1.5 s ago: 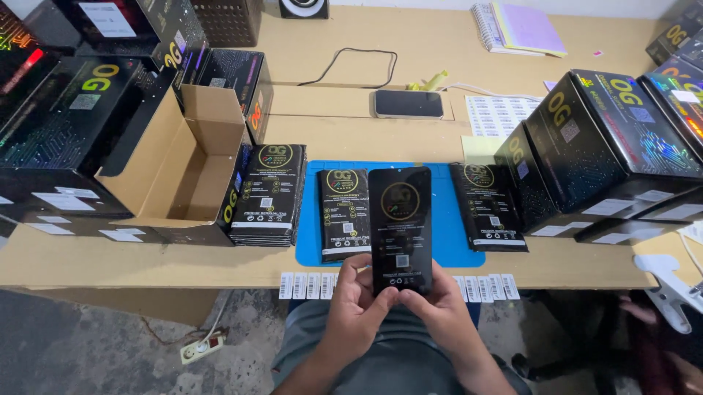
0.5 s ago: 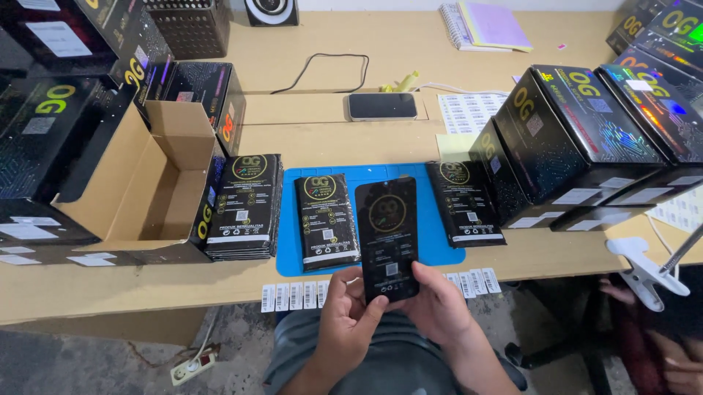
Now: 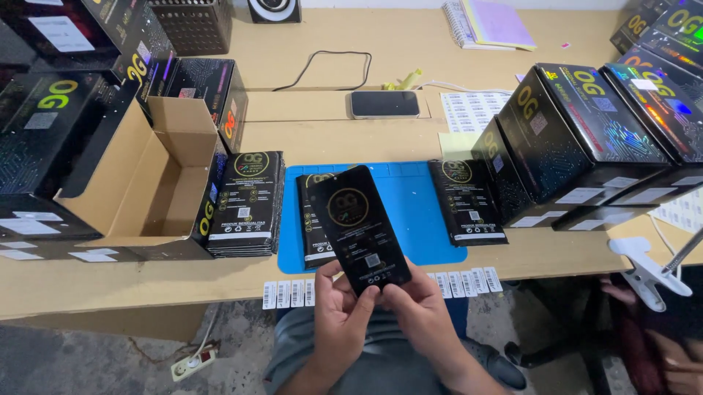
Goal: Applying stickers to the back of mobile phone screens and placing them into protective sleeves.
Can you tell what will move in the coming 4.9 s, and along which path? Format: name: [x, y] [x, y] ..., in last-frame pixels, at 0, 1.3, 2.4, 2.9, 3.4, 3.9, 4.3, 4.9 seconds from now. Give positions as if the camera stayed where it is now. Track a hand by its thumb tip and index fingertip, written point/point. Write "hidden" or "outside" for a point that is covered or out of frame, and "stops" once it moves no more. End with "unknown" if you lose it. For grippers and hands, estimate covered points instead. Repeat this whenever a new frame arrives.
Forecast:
phone screen with black OG film: [358, 230] [362, 231] [417, 266] [401, 290] [406, 282] [414, 277] [406, 274] [421, 294]
left hand: [375, 289]/[352, 264] [375, 287]/[353, 263] [391, 315]/[387, 287] [386, 262]/[393, 227] [390, 251]/[398, 232] [378, 254]/[375, 203] [390, 271]/[382, 223] [410, 298]/[411, 257]
right hand: [382, 287]/[375, 254] [396, 288]/[393, 246] [419, 290]/[407, 282] [407, 312]/[393, 294] [404, 305]/[397, 297] [415, 301]/[403, 291] [412, 297]/[397, 287] [439, 253]/[425, 237]

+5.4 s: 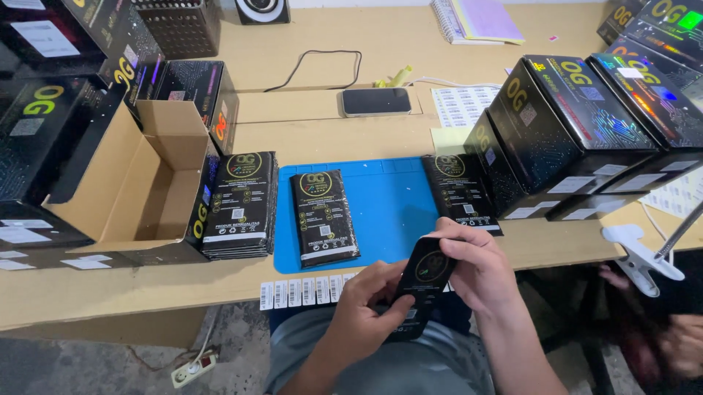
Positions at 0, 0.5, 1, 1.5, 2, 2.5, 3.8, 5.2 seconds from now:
phone screen with black OG film: [422, 287] [415, 284] [408, 278] [412, 284] [385, 265] [380, 258] [397, 258] [425, 244]
left hand: [412, 296]/[416, 259] [402, 292]/[404, 255] [396, 283]/[394, 246] [402, 291]/[401, 255] [377, 274]/[362, 239] [372, 276]/[352, 241] [365, 275]/[360, 233] [389, 266]/[395, 264]
right hand: [444, 243]/[428, 240] [437, 244]/[417, 236] [440, 247]/[419, 218] [449, 231]/[430, 251] [410, 265]/[393, 241] [400, 269]/[382, 250] [412, 276]/[405, 250] [414, 274]/[408, 260]

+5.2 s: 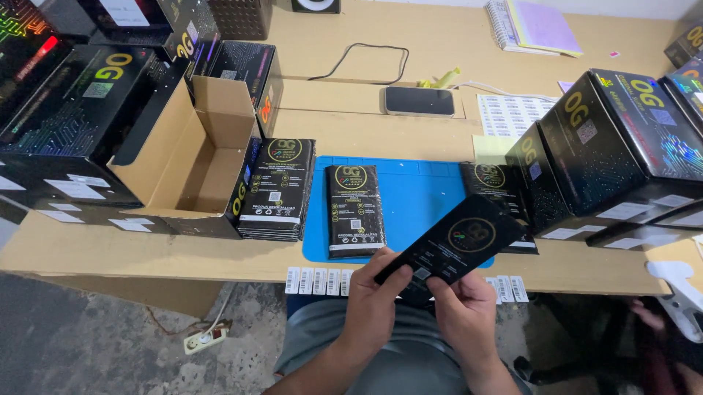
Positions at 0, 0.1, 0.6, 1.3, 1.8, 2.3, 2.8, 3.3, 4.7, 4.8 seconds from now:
phone screen with black OG film: [450, 249] [448, 248] [457, 246] [463, 243] [466, 239] [464, 247] [471, 244] [466, 246] stops
left hand: [410, 267]/[417, 265] [403, 263]/[416, 259] [412, 266]/[414, 243] [431, 274]/[419, 249] [395, 258]/[424, 249] [415, 268]/[414, 252] [400, 266]/[421, 243] [403, 261]/[415, 250] [407, 266]/[424, 257] [402, 263]/[412, 253]
right hand: [434, 279]/[430, 263] [434, 278]/[430, 273] [440, 277]/[445, 289] [448, 272]/[445, 263] [448, 271]/[448, 279] [444, 277]/[440, 264] [452, 274]/[453, 251] [448, 274]/[442, 260] [447, 280]/[450, 291] [447, 277]/[455, 295]

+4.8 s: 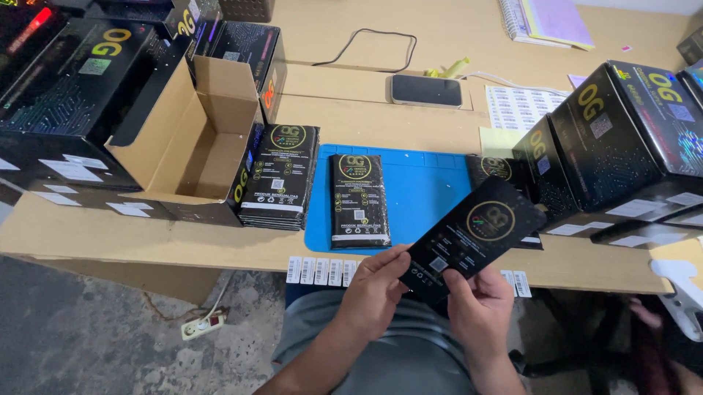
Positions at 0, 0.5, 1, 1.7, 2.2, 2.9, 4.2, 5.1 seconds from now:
phone screen with black OG film: [469, 241] [450, 233] [394, 223] [381, 219] [404, 226] [429, 252] [429, 253] [493, 266]
white barcode sticker: [522, 284] [522, 284] [522, 284] [522, 284] [557, 288] [451, 232] [429, 222] hidden
left hand: [405, 256]/[416, 246] [424, 281]/[426, 230] [388, 265]/[392, 227] [382, 295]/[389, 220] [397, 304]/[416, 233] [420, 311]/[432, 255] [420, 319]/[438, 256] [468, 312]/[485, 263]
right hand: [451, 272]/[458, 289] [440, 268]/[456, 287] [412, 306]/[421, 254] [538, 321]/[519, 303] [608, 322]/[558, 306] [447, 236]/[482, 255] [502, 282]/[501, 258] [482, 306]/[475, 267]

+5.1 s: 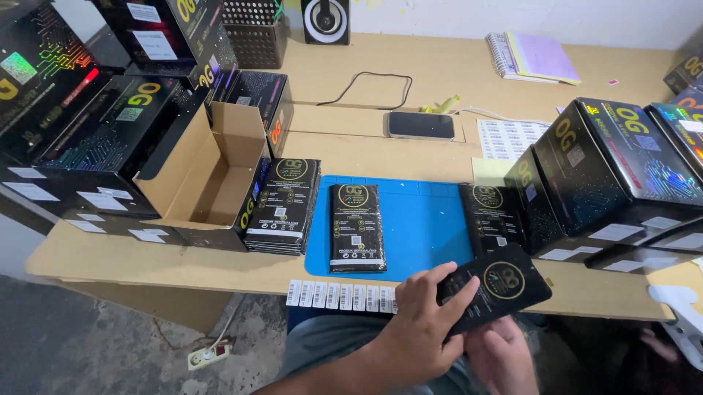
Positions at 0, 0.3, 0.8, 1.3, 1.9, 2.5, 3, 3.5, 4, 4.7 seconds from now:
phone screen with black OG film: [489, 289] [496, 293] [525, 293] [539, 296] [555, 299] [557, 291] [552, 284] [512, 297] hidden hidden
black OG protective sleeve: [356, 227] [356, 227] [369, 227] [378, 250] [380, 256] [386, 279] [409, 303] [435, 320] [449, 321] [461, 258]
left hand: [462, 333]/[475, 284] [465, 325]/[465, 268] [378, 275]/[374, 279] [388, 283]/[379, 235] [379, 278]/[385, 227] [398, 307]/[402, 245] [435, 345]/[430, 266] [448, 357]/[431, 271] [450, 356]/[435, 272] [465, 311]/[420, 229]
right hand: [481, 331]/[475, 292] [489, 322]/[488, 314] [515, 315]/[522, 290] [532, 316]/[536, 288] [549, 321]/[549, 301] [549, 316]/[547, 303] [528, 313]/[529, 302] [492, 326]/[479, 303] [490, 332]/[475, 287] [463, 328]/[471, 291]

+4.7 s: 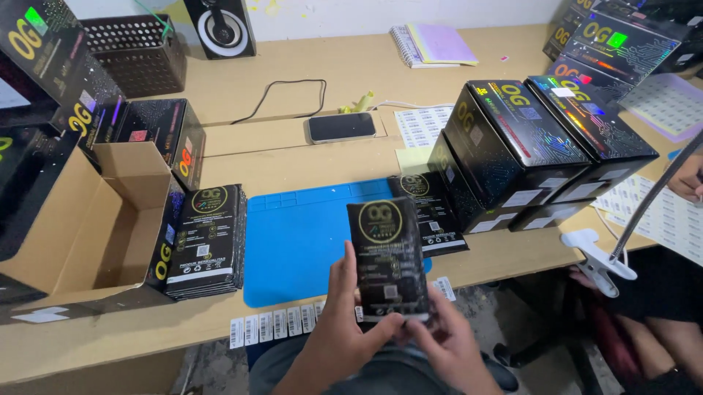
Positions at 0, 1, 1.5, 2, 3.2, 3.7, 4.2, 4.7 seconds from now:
black OG protective sleeve: [388, 259] [424, 210] stops
black OG protective sleeve: [205, 234] [205, 234] [205, 234] [205, 234] [276, 287] [346, 308] [371, 324] [291, 249]
left hand: [400, 310]/[346, 238] [318, 358]/[330, 327] [221, 316]/[227, 303] [219, 300]/[216, 270] [240, 330]/[244, 330] [337, 357]/[323, 302] [348, 363]/[352, 320] [297, 312]/[276, 273]
right hand: [409, 322]/[411, 284] [449, 256]/[444, 229] [447, 256]/[441, 228] [449, 255]/[445, 230] [440, 285]/[429, 278] [420, 302]/[417, 305] [415, 346]/[397, 332] [540, 276]/[531, 252]

